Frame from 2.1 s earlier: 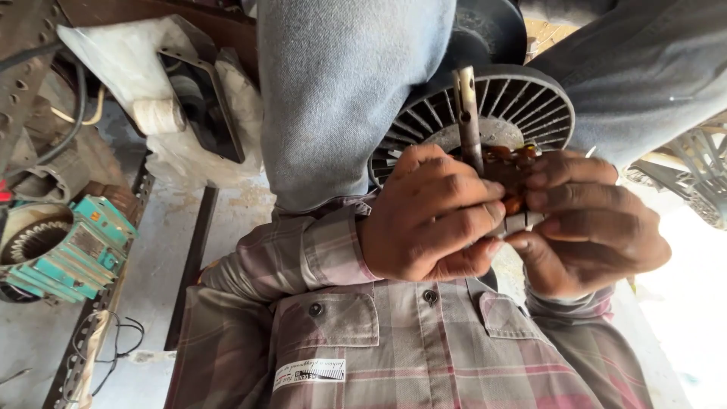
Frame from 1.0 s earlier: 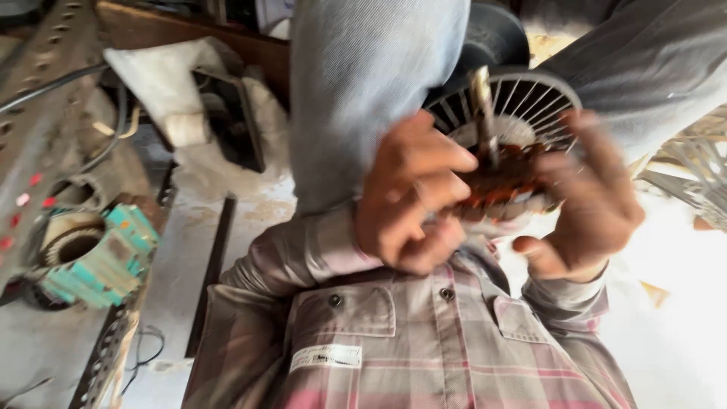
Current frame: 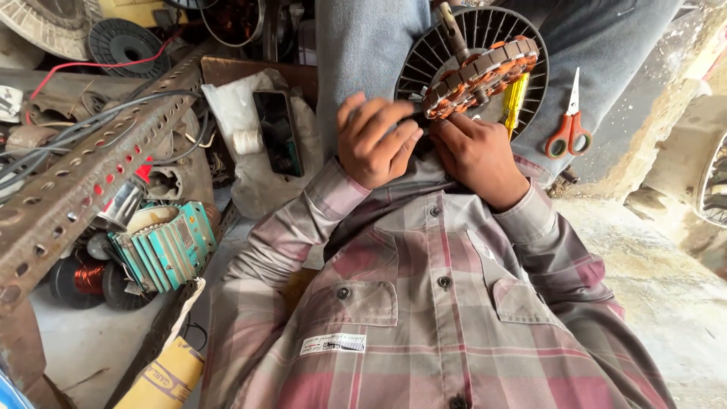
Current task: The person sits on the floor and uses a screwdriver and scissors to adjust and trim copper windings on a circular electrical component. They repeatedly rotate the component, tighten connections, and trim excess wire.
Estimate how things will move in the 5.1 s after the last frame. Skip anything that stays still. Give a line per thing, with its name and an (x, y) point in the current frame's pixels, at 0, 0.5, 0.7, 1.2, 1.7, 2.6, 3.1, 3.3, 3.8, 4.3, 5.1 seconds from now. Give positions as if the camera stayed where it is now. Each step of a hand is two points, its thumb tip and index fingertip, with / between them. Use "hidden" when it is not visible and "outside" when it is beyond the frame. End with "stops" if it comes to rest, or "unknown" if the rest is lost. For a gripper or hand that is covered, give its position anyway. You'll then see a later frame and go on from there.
copper-wound fan stator with shaft: (479, 78) (479, 78) (479, 78) (490, 86) (493, 79) (454, 137) (495, 128) (498, 124) (497, 115) (506, 120) (507, 122)
yellow screwdriver: (516, 102) (516, 102) (516, 102) (516, 102) (516, 102) (516, 102) (516, 102) (516, 102) (516, 102) (506, 104) (596, 154)
small white insulation strip: hidden (463, 158) (465, 162) hidden hidden hidden (523, 145) (515, 140) (530, 130) hidden hidden
left hand: (418, 128)/(411, 122) (457, 167)/(452, 165) (473, 169)/(457, 159) (495, 107)/(479, 77) (498, 104)/(494, 71) (464, 170)/(456, 133) (465, 132)/(486, 104) (458, 136)/(485, 112) (485, 135)/(490, 128) (492, 139)/(504, 129) (504, 136)/(504, 87)
right hand: (435, 141)/(436, 132) (465, 166)/(474, 158) (474, 169)/(495, 166) (521, 117)/(527, 121) (528, 103)/(532, 105) (495, 182)/(503, 182) (529, 149)/(539, 152) (527, 136)/(535, 140) (538, 133)/(536, 132) (500, 139)/(519, 106) (550, 139)/(588, 144)

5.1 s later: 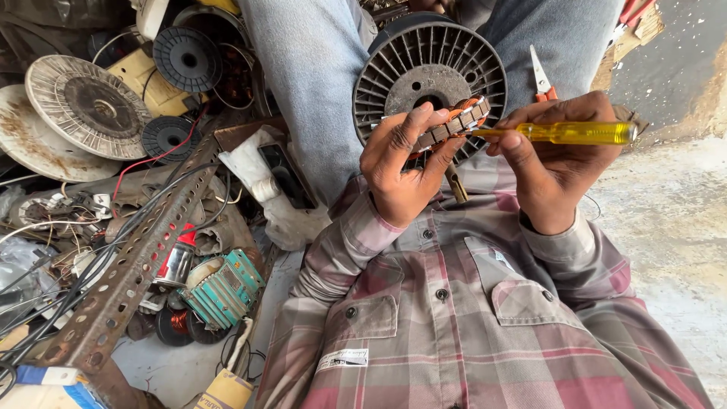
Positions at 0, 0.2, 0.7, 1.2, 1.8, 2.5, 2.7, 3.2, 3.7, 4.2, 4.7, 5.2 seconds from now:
yellow screwdriver: (557, 133) (539, 161) (536, 168) (517, 177) (534, 150) (498, 103) stops
small white insulation strip: hidden hidden hidden hidden hidden hidden hidden (495, 138) (466, 144) (457, 144) (456, 143) hidden
left hand: (459, 137)/(426, 100) (457, 136)/(428, 99) (463, 135)/(431, 98) (462, 138)/(431, 101) (454, 133)/(430, 98) (437, 142)/(434, 118) (439, 140)/(435, 119) (444, 145)/(441, 117) (444, 150)/(441, 118) (442, 151)/(443, 116) (446, 150)/(447, 119) (444, 166)/(438, 132)
right hand: (507, 128)/(551, 122) (492, 147)/(540, 132) (490, 159)/(526, 143) (466, 151)/(497, 148) (486, 143)/(517, 133) (473, 145)/(476, 138) (476, 139)/(481, 136) (502, 140)/(509, 137) (486, 145)/(472, 144) (475, 148)/(465, 144) (474, 146)/(466, 142) (465, 154)/(471, 134)

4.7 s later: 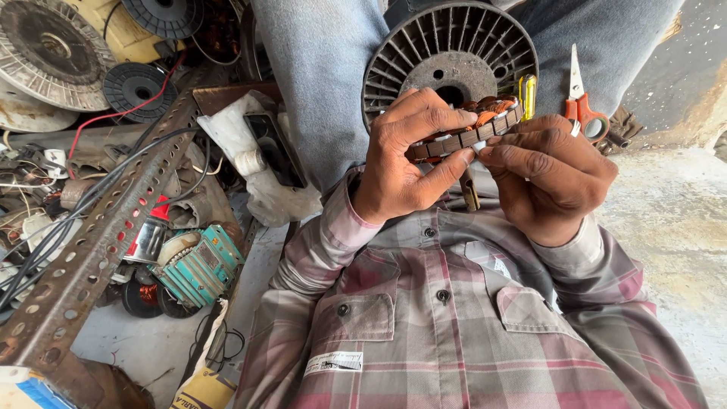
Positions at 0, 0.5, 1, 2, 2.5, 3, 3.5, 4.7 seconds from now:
copper-wound fan stator with shaft: (463, 133) (464, 135) (463, 145) (467, 145) (470, 133) (450, 101) (443, 103) (440, 78)
left hand: (465, 153)/(474, 120) (463, 173)/(461, 132) (474, 190)/(468, 151) (478, 191)/(488, 168) (485, 181)/(464, 143) (431, 104)/(413, 69) (397, 111)/(403, 90) (432, 115)/(437, 106)
right hand: (496, 152)/(491, 148) (488, 162)/(499, 141) (495, 198)/(539, 179) (486, 197)/(559, 177) (514, 187)/(560, 147) (483, 135)/(488, 126) (472, 127)/(449, 119) (514, 121)/(536, 89)

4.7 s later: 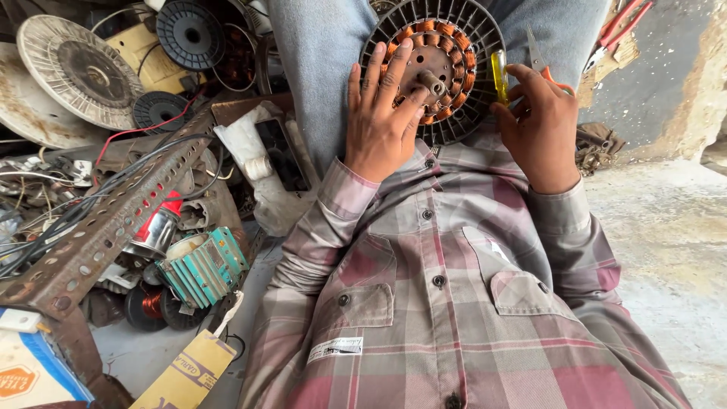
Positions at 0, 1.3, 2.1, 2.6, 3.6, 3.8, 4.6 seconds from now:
copper-wound fan stator with shaft: (426, 73) (425, 71) (424, 70) (425, 69) (454, 129) (445, 152) (407, 119)
left hand: (421, 107)/(425, 98) (438, 110)/(434, 101) (426, 110)/(425, 104) (432, 111)/(432, 105) (426, 167)/(424, 132) (380, 179)/(389, 146) (359, 85)/(410, 70)
right hand: (496, 107)/(510, 73) (470, 90)/(473, 82) (429, 82)/(437, 70) (449, 105)/(455, 94) (547, 100)/(559, 94) (549, 106)/(558, 100) (516, 107)/(525, 101)

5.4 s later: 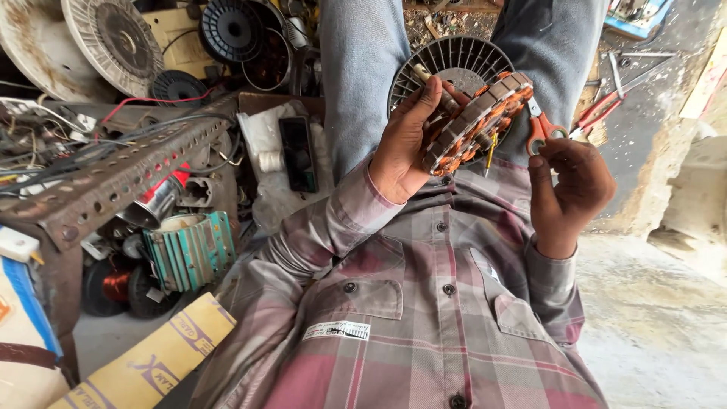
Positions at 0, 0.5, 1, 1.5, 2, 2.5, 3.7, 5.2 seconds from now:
copper-wound fan stator with shaft: (477, 123) (471, 124) (431, 147) (402, 164) (405, 164) (440, 151) (463, 91) (454, 97)
left hand: (426, 83)/(448, 96) (428, 89)/(466, 92) (402, 103)/(430, 114) (382, 96)/(401, 110) (385, 103)/(404, 115) (384, 95)/(411, 99) (405, 56)/(409, 43) (466, 155)/(471, 76)
right hand: (536, 154)/(551, 144) (538, 156)/(550, 154) (545, 158)/(557, 155) (550, 154)/(563, 148) (546, 157)/(553, 153) (549, 154)/(557, 153) (516, 70)/(508, 51) (504, 127)/(508, 104)

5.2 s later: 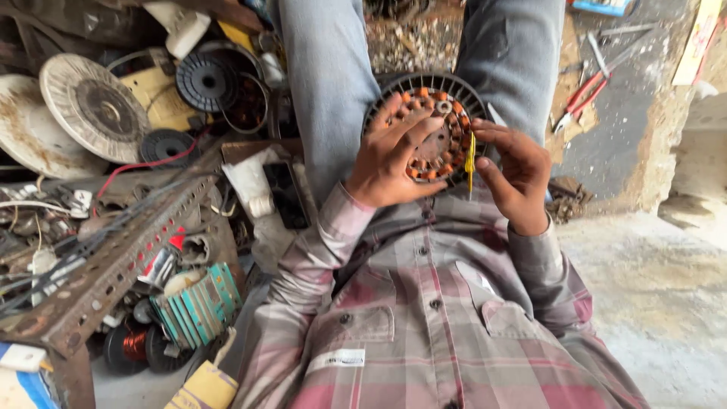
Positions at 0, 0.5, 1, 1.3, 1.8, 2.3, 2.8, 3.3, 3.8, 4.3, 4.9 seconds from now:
copper-wound fan stator with shaft: (424, 134) (424, 136) outside outside outside outside hidden hidden hidden hidden hidden
copper-wound fan stator with shaft: hidden hidden outside outside outside outside (435, 131) stops
left hand: (447, 183)/(435, 118) (445, 180)/(438, 120) outside outside outside outside (431, 69)/(445, 87) (386, 151)/(382, 156) (383, 148)/(380, 155) (375, 147)/(369, 153) (385, 163)/(379, 169)
right hand: (477, 158)/(478, 133) (528, 143)/(527, 142) (582, 115)/(594, 103) (581, 124)/(588, 114) (567, 126)/(573, 117) (551, 151)/(556, 140) (464, 128)/(459, 100) (479, 124)/(480, 97) (487, 164)/(490, 163) (401, 183)/(393, 158) (396, 181)/(394, 162)

